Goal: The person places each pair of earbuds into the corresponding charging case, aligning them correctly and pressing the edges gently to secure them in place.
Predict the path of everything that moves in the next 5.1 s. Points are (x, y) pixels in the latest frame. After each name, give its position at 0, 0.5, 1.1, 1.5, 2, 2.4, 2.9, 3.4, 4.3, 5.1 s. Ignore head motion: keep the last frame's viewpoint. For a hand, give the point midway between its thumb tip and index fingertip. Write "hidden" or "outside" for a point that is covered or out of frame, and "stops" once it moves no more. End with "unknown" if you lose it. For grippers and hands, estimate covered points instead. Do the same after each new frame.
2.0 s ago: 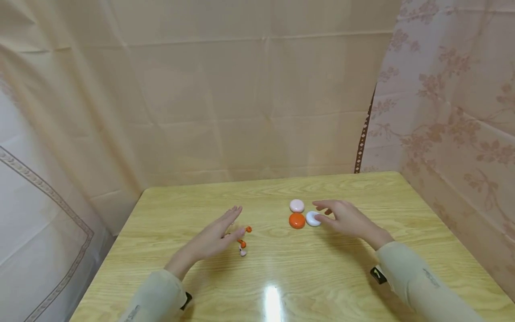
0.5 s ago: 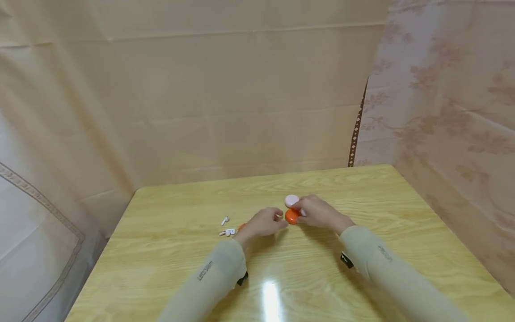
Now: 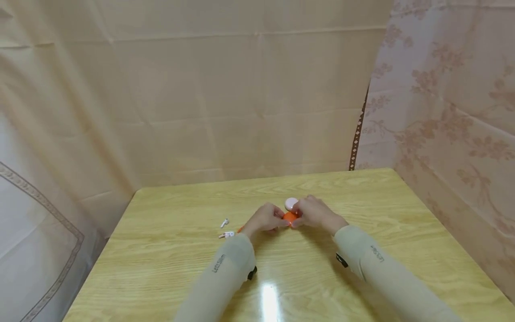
orange charging case: (291, 218) (290, 217) (291, 218) (290, 218) (289, 217) (282, 205) (269, 207) (270, 200) stops
left hand: (288, 223) (288, 222) (288, 222) (288, 222) (285, 218) (279, 207) (267, 200) stops
right hand: (293, 223) (293, 223) (292, 221) (292, 220) (288, 221) (282, 206) (273, 204) stops

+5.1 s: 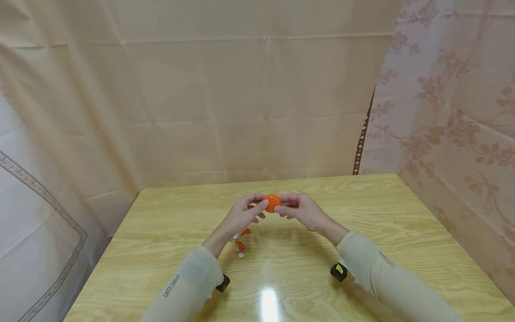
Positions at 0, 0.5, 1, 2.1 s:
left hand: (269, 201) (270, 199) (270, 196) (245, 211)

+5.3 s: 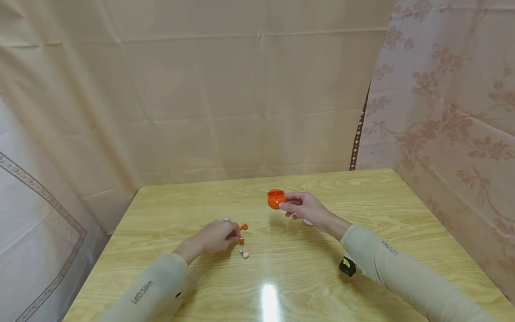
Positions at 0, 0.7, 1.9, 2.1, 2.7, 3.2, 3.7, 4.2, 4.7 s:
orange earbud: (241, 241) (238, 228) (243, 219) (244, 217) (248, 209) (248, 204) (251, 195) (255, 190) (258, 189)
left hand: (239, 239) (242, 230) (248, 223) (249, 222) (255, 213) (255, 208) (258, 199) (263, 193) (264, 192)

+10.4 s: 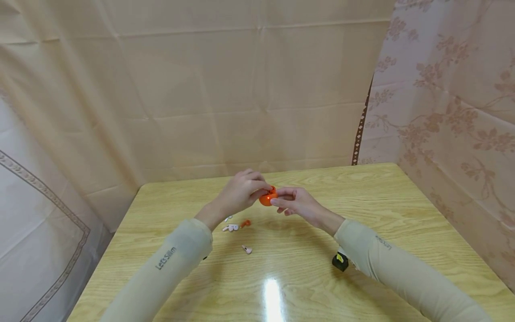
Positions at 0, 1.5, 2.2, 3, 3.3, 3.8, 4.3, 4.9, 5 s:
left hand: (270, 193) (273, 193) (271, 194) (253, 207) (251, 220) (250, 228) stops

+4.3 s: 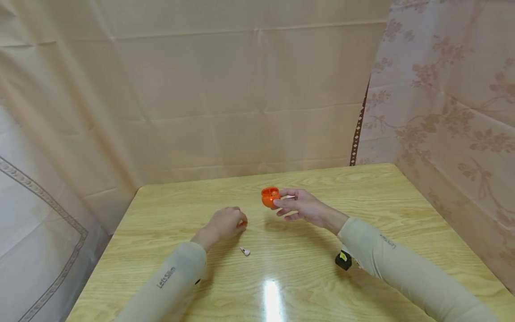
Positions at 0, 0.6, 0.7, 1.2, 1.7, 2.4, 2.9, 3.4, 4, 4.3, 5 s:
orange earbud: (242, 223) (242, 222) (243, 221) (249, 214) (253, 205) (254, 194) (254, 193) (251, 193) (250, 195) (252, 196) hidden
left hand: (246, 227) (246, 226) (247, 226) (252, 217) (257, 208) (258, 197) (258, 196) (256, 195) (258, 199) (259, 200) (259, 195)

